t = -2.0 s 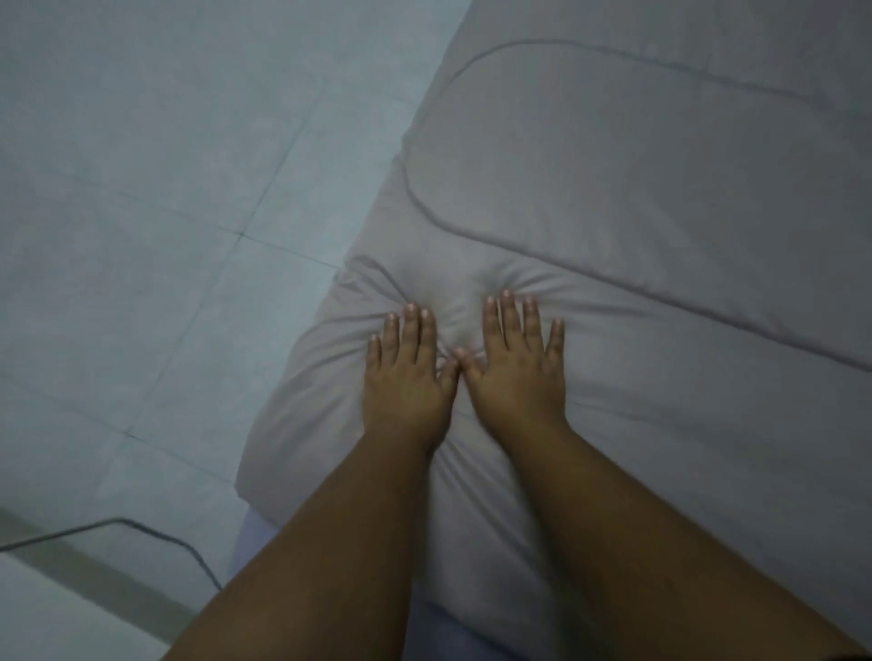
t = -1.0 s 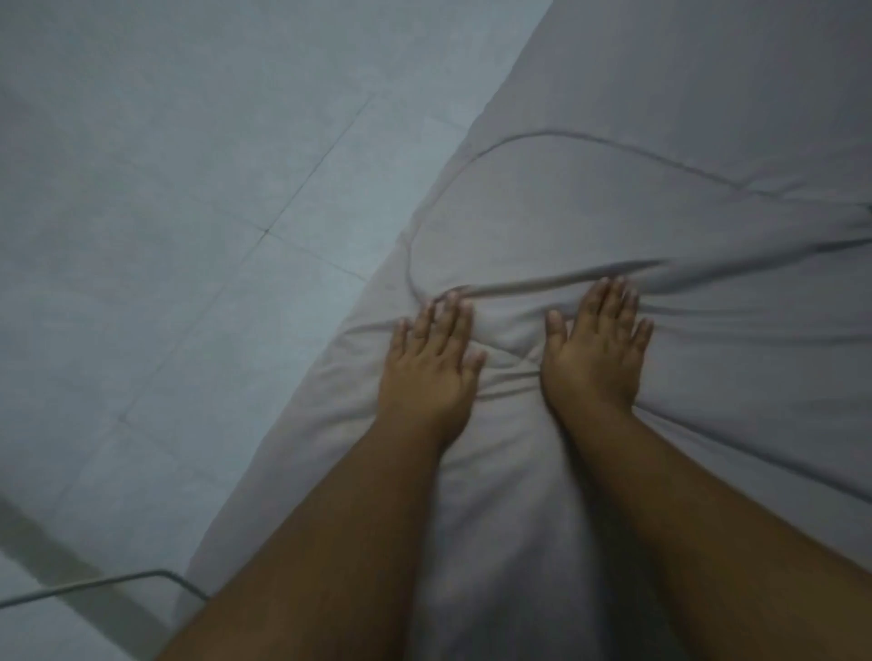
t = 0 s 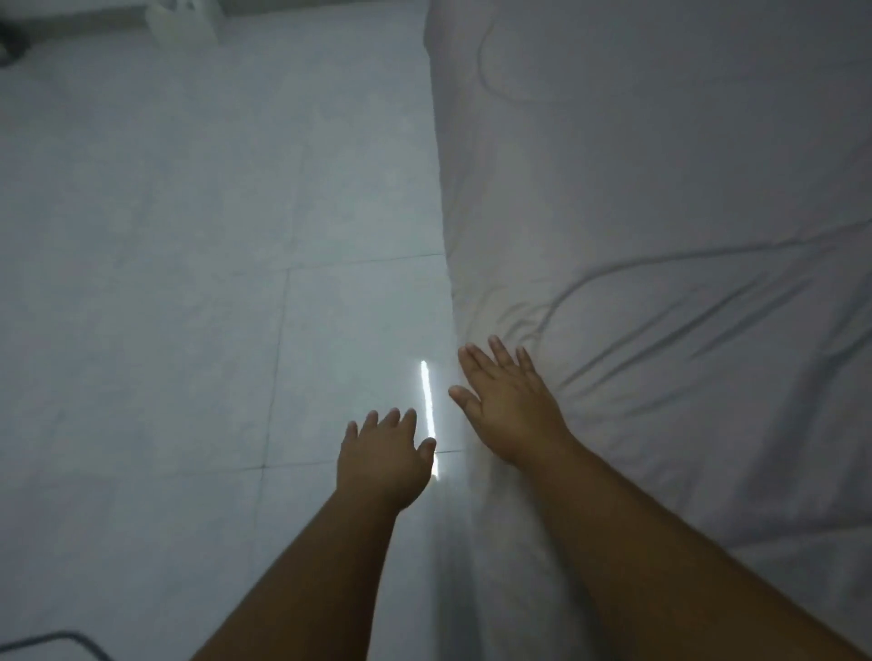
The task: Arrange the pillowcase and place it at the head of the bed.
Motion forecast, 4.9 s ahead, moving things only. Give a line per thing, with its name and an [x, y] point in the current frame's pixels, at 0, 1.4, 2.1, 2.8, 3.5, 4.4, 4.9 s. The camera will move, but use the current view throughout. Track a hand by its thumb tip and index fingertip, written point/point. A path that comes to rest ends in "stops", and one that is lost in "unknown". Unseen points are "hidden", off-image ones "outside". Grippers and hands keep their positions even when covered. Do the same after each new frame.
gray quilted comforter: [668, 300] [668, 300] [668, 300] [668, 300] outside outside outside
left hand: [425, 423]/[404, 399] outside outside outside outside outside outside
right hand: [449, 373]/[458, 337] outside outside outside outside outside outside

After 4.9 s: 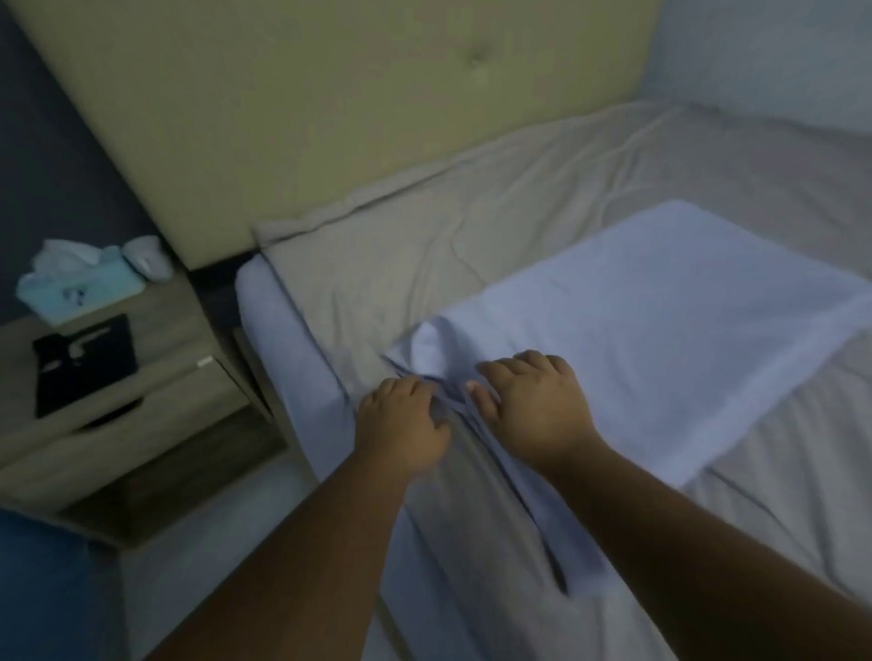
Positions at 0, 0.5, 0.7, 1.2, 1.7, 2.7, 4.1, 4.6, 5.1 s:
lavender pillow: [640, 348] [640, 348] [640, 348] [640, 348] [640, 348] [640, 348] [605, 391] [578, 404] [578, 431]
gray quilted comforter: [763, 504] [763, 504] [763, 504] [476, 281] [481, 293] [538, 300] outside stops
left hand: [448, 409]/[434, 377] [338, 270]/[327, 247] [340, 265]/[329, 246] [323, 278]/[326, 283] [307, 278]/[302, 270] [402, 212]/[403, 200] [605, 233]/[583, 250] [565, 254]/[545, 252] [607, 282]/[620, 253]
right hand: [477, 382]/[491, 385] [355, 253]/[375, 243] [343, 258]/[361, 241] [339, 279]/[345, 274] [335, 268]/[354, 268] [409, 214]/[436, 211] [777, 342]/[782, 380] [732, 368]/[761, 407] [675, 316]/[718, 313]

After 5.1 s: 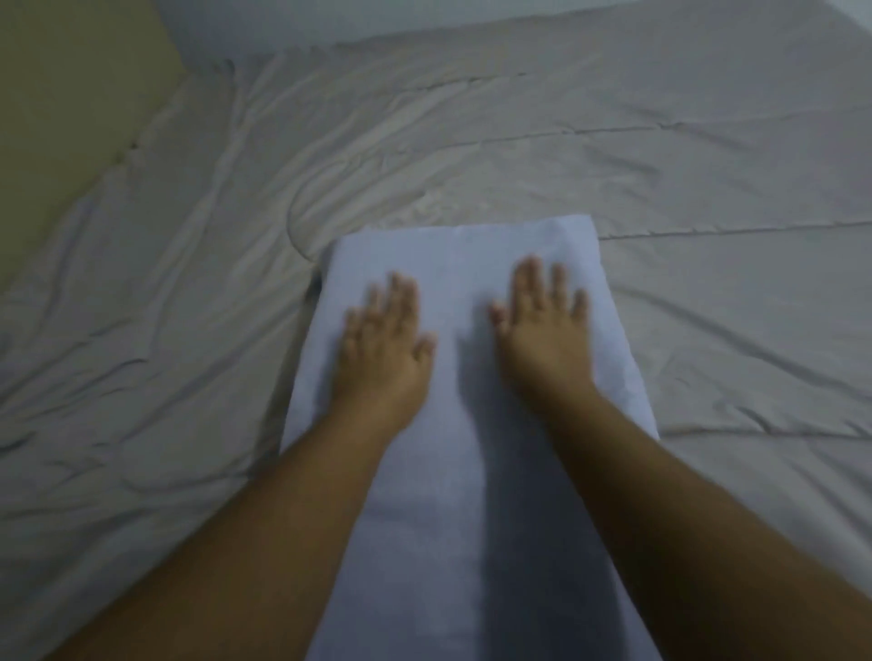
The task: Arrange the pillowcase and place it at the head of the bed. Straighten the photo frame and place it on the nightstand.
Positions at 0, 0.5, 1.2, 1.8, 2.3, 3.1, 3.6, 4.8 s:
lavender pillow: [463, 436] [463, 436] [463, 436] [418, 426] [48, 375] outside outside outside
left hand: [409, 342]/[388, 295] [363, 516]/[325, 461] [407, 423]/[368, 381] [223, 329]/[220, 355] outside outside outside unknown
right hand: [504, 323]/[527, 285] [610, 503]/[649, 459] [564, 397]/[585, 354] [504, 334]/[515, 325] [111, 281]/[150, 273] outside/[46, 380] outside unknown

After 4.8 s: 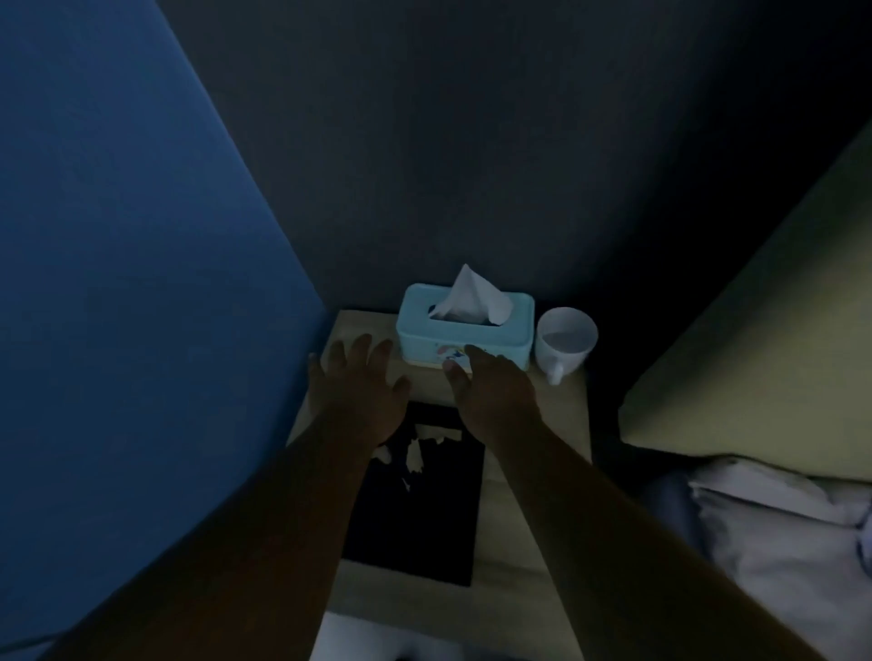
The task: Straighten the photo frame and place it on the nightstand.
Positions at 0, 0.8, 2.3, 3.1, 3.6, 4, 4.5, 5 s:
black-backed photo frame: [416, 493] [416, 493] [397, 423] [379, 439] [369, 444] [382, 444] [385, 421] [401, 419]
left hand: [405, 369]/[383, 328] [386, 505]/[342, 478] [356, 442]/[383, 417] [323, 467]/[355, 452] [326, 482]/[348, 452] [388, 467]/[376, 424] [309, 452]/[281, 432] [324, 463]/[341, 440]
right hand: [446, 362]/[467, 347] [406, 483]/[405, 440] [452, 439]/[438, 462] [403, 464]/[382, 418] [381, 462]/[351, 423] [365, 442]/[350, 407] [432, 382]/[409, 375] [456, 380]/[435, 381]

